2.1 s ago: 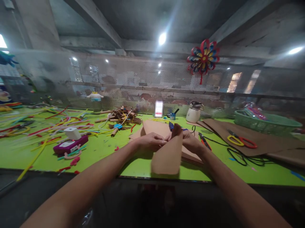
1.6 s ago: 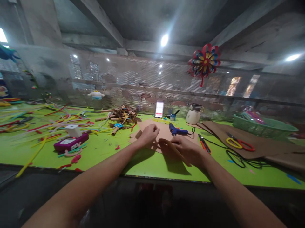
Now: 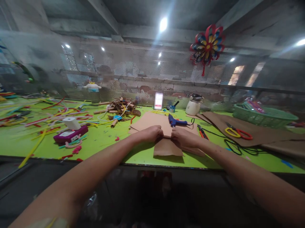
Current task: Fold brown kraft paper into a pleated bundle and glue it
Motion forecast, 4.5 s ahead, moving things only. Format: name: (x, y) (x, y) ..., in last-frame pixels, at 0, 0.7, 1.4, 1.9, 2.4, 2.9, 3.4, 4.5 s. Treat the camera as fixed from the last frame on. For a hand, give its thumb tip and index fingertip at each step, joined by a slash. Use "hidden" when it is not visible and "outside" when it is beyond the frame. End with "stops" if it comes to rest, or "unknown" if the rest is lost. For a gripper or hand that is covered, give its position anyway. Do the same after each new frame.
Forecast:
left hand: (159, 137)/(161, 140) (163, 137)/(160, 139) (162, 137)/(161, 138) (157, 136)/(158, 137) (162, 129)/(156, 135) (164, 132)/(160, 137) (164, 132)/(159, 137) (164, 135)/(163, 136)
right hand: (174, 139)/(173, 141) (173, 140)/(175, 141) (177, 141)/(178, 141) (169, 137)/(170, 138) (166, 132)/(165, 132) (167, 133)/(167, 135) (167, 134)/(165, 134) (169, 134)/(170, 135)

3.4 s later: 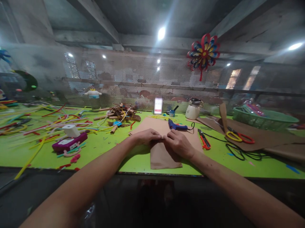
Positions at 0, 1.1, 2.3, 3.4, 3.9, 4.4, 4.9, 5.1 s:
pleated brown kraft paper piece: (164, 155) (168, 154) (169, 151) (175, 149) (183, 151) (185, 145) (164, 144) (160, 154)
left hand: (164, 138)/(159, 143) (165, 141)/(164, 142) (164, 139)/(160, 142) (167, 137)/(162, 142) (168, 138)/(165, 146) (169, 144)/(171, 149) (159, 120)/(159, 119) (168, 131)/(168, 131)
right hand: (167, 140)/(165, 140) (170, 140)/(171, 141) (174, 137)/(175, 138) (175, 132)/(174, 133) (176, 133)/(171, 131) unknown

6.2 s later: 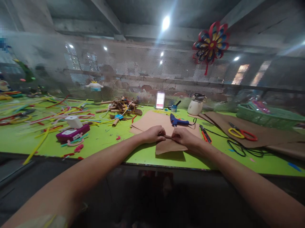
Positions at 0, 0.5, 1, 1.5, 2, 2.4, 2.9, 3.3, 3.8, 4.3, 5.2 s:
right hand: (174, 139)/(173, 140) (177, 141)/(176, 142) (175, 138)/(177, 141) (175, 138)/(177, 140) (169, 138)/(170, 139) (171, 136)/(170, 138) (170, 137)/(171, 138) (169, 138)/(171, 139) (168, 136)/(171, 139) (172, 139)/(174, 142) (176, 144)/(175, 143)

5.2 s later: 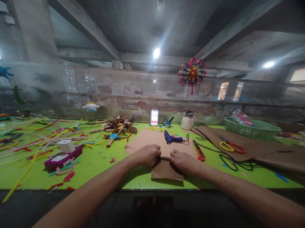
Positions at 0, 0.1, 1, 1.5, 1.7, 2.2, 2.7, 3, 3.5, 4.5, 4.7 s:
pleated brown kraft paper piece: (166, 170) (167, 171) (161, 163) (163, 165) (162, 166) (161, 165) (161, 166) (163, 162) (160, 156) (164, 167) (165, 167)
left hand: (158, 158)/(158, 160) (161, 156)/(159, 159) (160, 151)/(160, 153) (161, 152)/(162, 153) (160, 155)/(160, 155) (157, 151)/(156, 153) (159, 150)/(157, 154) (159, 147)/(158, 151) (166, 156)/(169, 156) (164, 156)/(161, 155) (164, 155)/(161, 155)
right hand: (173, 163)/(172, 163) (173, 162)/(172, 162) (167, 150)/(166, 152) (166, 153)/(167, 155) (166, 156)/(171, 159) (169, 156)/(172, 158) (169, 155)/(173, 161) (173, 145)/(169, 148) (172, 154)/(168, 152) (166, 156)/(166, 158) (167, 156)/(168, 159)

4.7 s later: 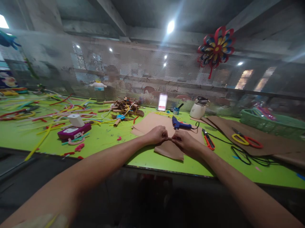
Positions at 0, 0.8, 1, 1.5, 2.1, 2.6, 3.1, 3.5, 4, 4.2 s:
right hand: (173, 140)/(173, 142) (182, 145)/(179, 145) (182, 145)/(180, 145) (175, 139)/(173, 140) (176, 138)/(173, 133) (175, 137)/(178, 143) (174, 140)/(173, 145) (173, 140)/(175, 144) (180, 137)/(182, 139) (181, 136)/(183, 137)

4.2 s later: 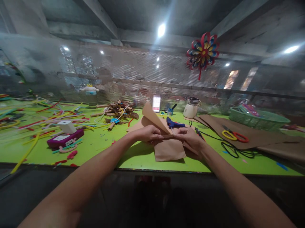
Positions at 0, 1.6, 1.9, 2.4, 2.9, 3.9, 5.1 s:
pleated brown kraft paper piece: (169, 148) (137, 101) (139, 105) (154, 114) (161, 144) (172, 141) (163, 153)
stack of brown kraft paper sheets: (162, 129) (156, 131) (158, 131) (159, 144) (152, 150) stops
left hand: (165, 138)/(159, 144) (128, 104)/(127, 106) (130, 106)/(130, 108) (145, 113)/(145, 115) (155, 135)/(151, 141) (163, 133)/(162, 138) (162, 139)/(163, 139)
right hand: (175, 136)/(177, 137) (161, 149)/(155, 148) (159, 143)/(157, 143) (166, 157)/(160, 157) (175, 137)/(179, 145) (179, 121)/(169, 126) (165, 142)/(167, 144)

